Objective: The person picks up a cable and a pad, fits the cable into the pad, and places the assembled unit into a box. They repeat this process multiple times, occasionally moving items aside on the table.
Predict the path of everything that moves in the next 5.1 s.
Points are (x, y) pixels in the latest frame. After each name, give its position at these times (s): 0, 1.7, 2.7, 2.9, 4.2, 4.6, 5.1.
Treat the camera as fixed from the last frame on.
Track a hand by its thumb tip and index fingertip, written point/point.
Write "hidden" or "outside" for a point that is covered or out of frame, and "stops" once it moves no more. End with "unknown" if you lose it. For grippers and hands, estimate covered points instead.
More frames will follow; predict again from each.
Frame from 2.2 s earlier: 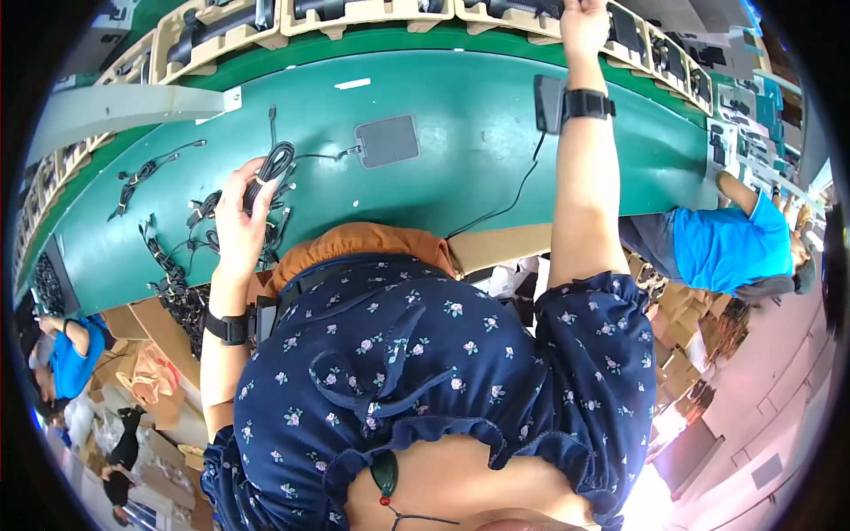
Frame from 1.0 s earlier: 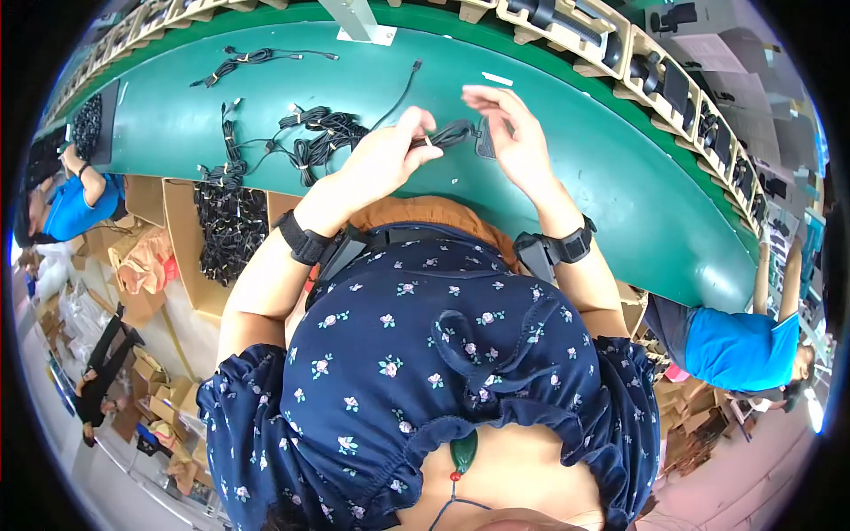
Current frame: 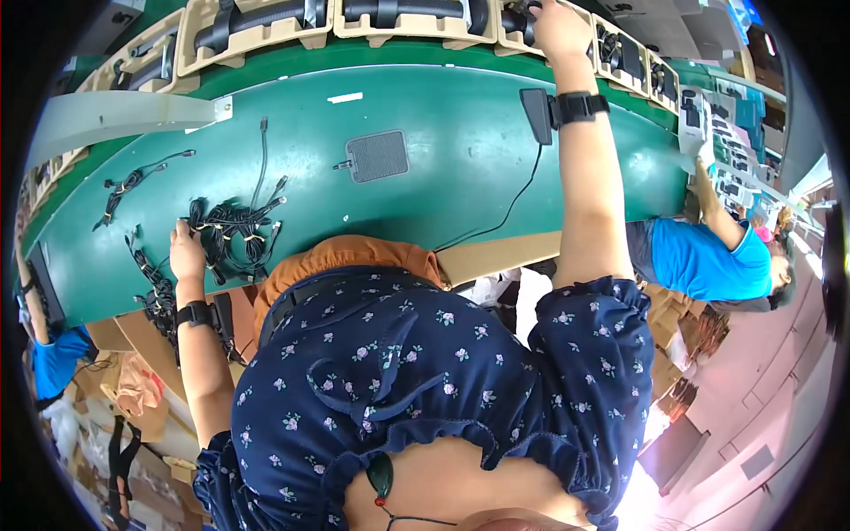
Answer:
black square pad: (377, 155) (377, 155) (364, 123) (387, 155) hidden hidden hidden
coiled black cable: (198, 218) (194, 225) (212, 165) (262, 159) (301, 169) stops
left hand: (194, 234)/(185, 226) (192, 239)/(184, 232) (221, 184)/(216, 177) (263, 180)/(257, 174) (296, 187)/(288, 176) (304, 185)/(296, 174) unknown
right hand: (532, 7)/(536, 5) (545, 10)/(545, 10) (393, 107)/(401, 103) (405, 148)/(415, 126) (591, 10)/(598, 9) (581, 31)/(587, 38) (583, 31)/(581, 28)

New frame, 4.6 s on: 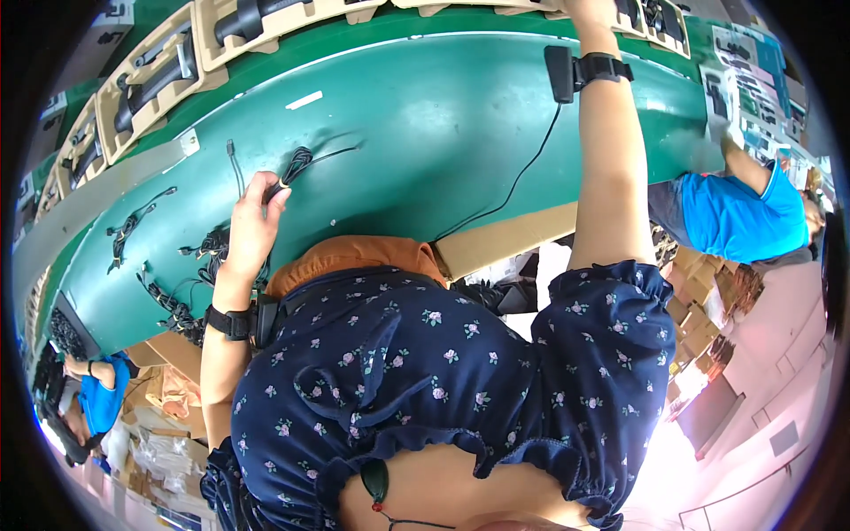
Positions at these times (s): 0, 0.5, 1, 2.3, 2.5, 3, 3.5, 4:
black square pad: hidden hidden (633, 5) outside outside outside hidden hidden
coiled black cable: (287, 174) (286, 177) (286, 180) (262, 150) (283, 133) (370, 59) outside outside
right hand: outside outside outside (263, 135)/(246, 152) (275, 155)/(272, 152) (369, 70)/(380, 47) outside outside

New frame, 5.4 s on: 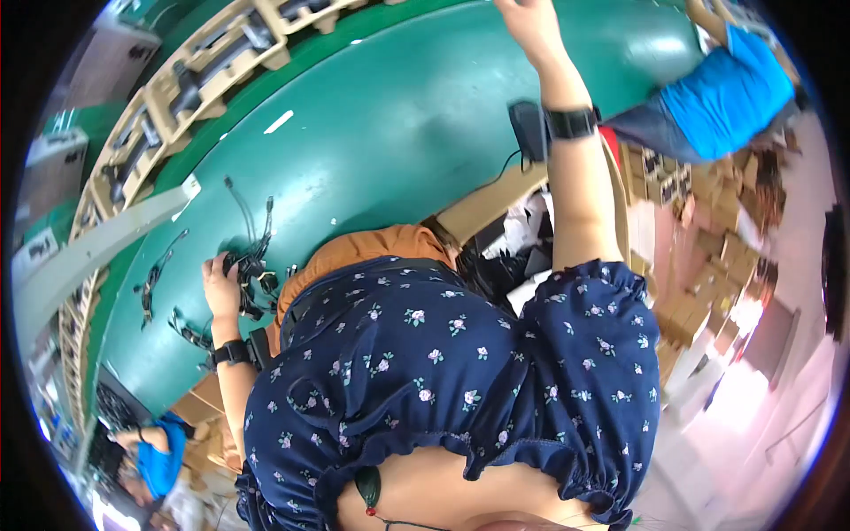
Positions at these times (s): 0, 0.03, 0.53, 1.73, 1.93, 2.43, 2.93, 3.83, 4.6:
stack of black square pads: hidden hidden (496, 268) (496, 268) (488, 266) (484, 257) (554, 188) (344, 142) (349, 139)
black square pad: hidden hidden hidden hidden hidden hidden hidden (339, 146) (302, 162)
left hand: (233, 266)/(225, 251) (231, 269)/(222, 254) (217, 260)/(210, 246) (219, 264)/(213, 251) (219, 266)/(213, 252) (222, 269)/(214, 255) (229, 271)/(220, 257) (266, 238)/(254, 227) (262, 235)/(249, 222)
right hand: outside outside (517, 229)/(517, 228) (463, 278)/(475, 248) (465, 276)/(471, 254) (479, 261)/(487, 247) (570, 193)/(574, 174) (360, 131)/(364, 74) (339, 155)/(331, 136)

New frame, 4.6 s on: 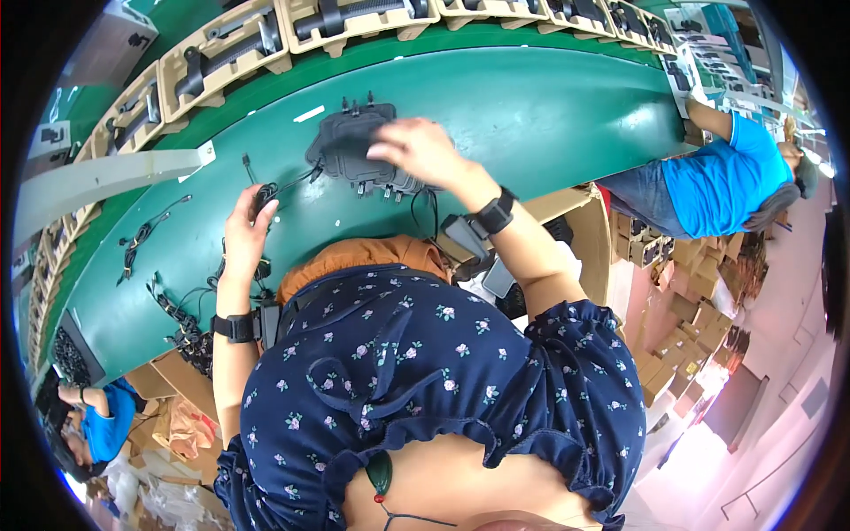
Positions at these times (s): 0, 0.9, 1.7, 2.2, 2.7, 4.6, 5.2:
black square pad: (353, 138) hidden outside outside outside outside hidden
coiled black cable: (262, 202) (269, 176) (296, 112) (321, 190) (359, 145) hidden hidden
black square pad: hidden (336, 151) (336, 151) (336, 151) (336, 151) (336, 151) (360, 146)
left hand: (274, 204)/(264, 188) (269, 203)/(262, 165) (355, 235)/(360, 230) (296, 203)/(295, 197) (293, 193)/(283, 174) (243, 278)/(231, 267) (258, 258)/(238, 253)
right hand: (382, 149)/(380, 131) outside (304, 93)/(273, 127) (321, 196)/(318, 185) (358, 159)/(352, 131) outside (369, 146)/(389, 122)

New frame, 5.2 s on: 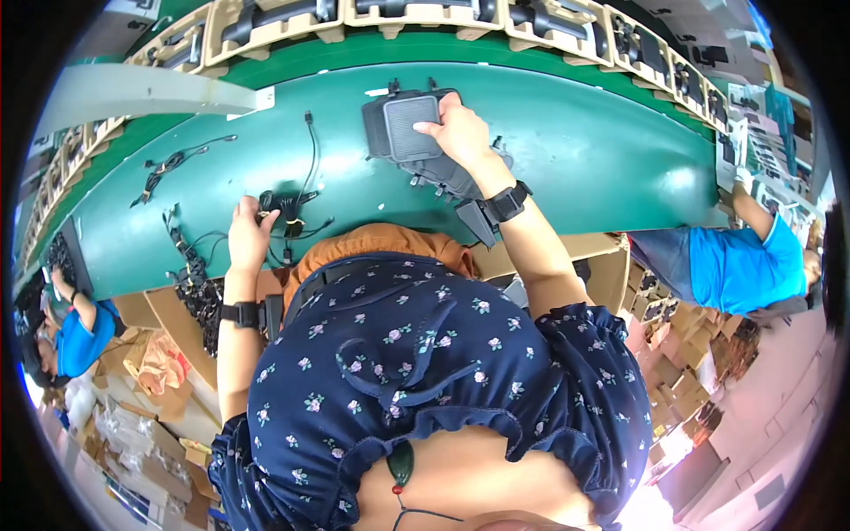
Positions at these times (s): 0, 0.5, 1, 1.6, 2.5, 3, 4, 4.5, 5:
black square pad: (412, 127) (609, 45) (583, 25) (543, 31) (543, 31) hidden hidden hidden hidden
coiled black cable: (266, 207) (295, 180) (285, 161) (339, 104) (366, 163) hidden hidden hidden hidden
left hand: (274, 212)/(255, 203) (288, 188)/(289, 167) (278, 175)/(279, 154) (313, 176)/(317, 159) (336, 167)/(341, 163) (287, 242)/(273, 214) (281, 237)/(267, 218) stops
right hand: (418, 128)/(444, 110) (607, 39)/(620, 37) (571, 30)/(597, 16) (332, 106)/(314, 113) (381, 174)/(374, 154) (592, 27)/(598, 32) (589, 14)/(599, 21) (581, 12)/(603, 13) (589, 20)/(593, 25)

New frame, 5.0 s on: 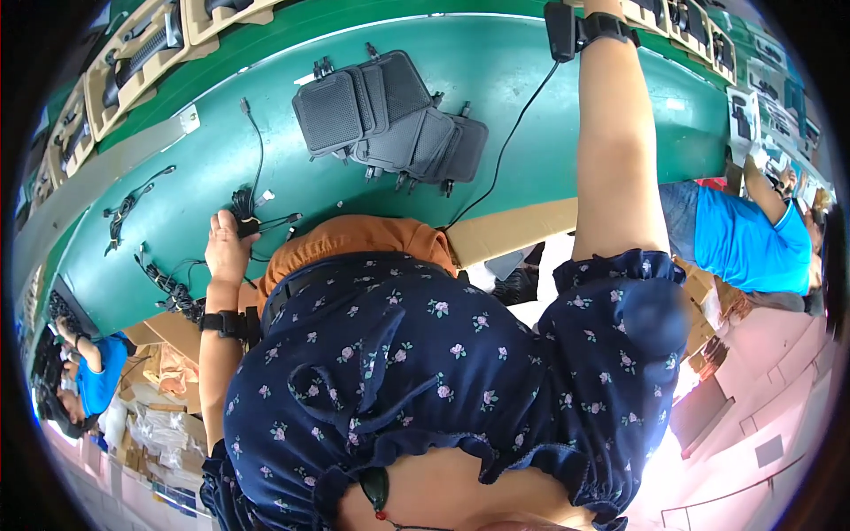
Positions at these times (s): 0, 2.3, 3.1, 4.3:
black square pad: (327, 114) outside hidden hidden
coiled black cable: (244, 212) (244, 205) (239, 140) (333, 118)
left hand: (252, 238)/(231, 222) (239, 226)/(225, 220) (217, 219)/(208, 200) (272, 164)/(254, 154)
right hand: outside outside (222, 178)/(213, 165) (337, 134)/(329, 112)

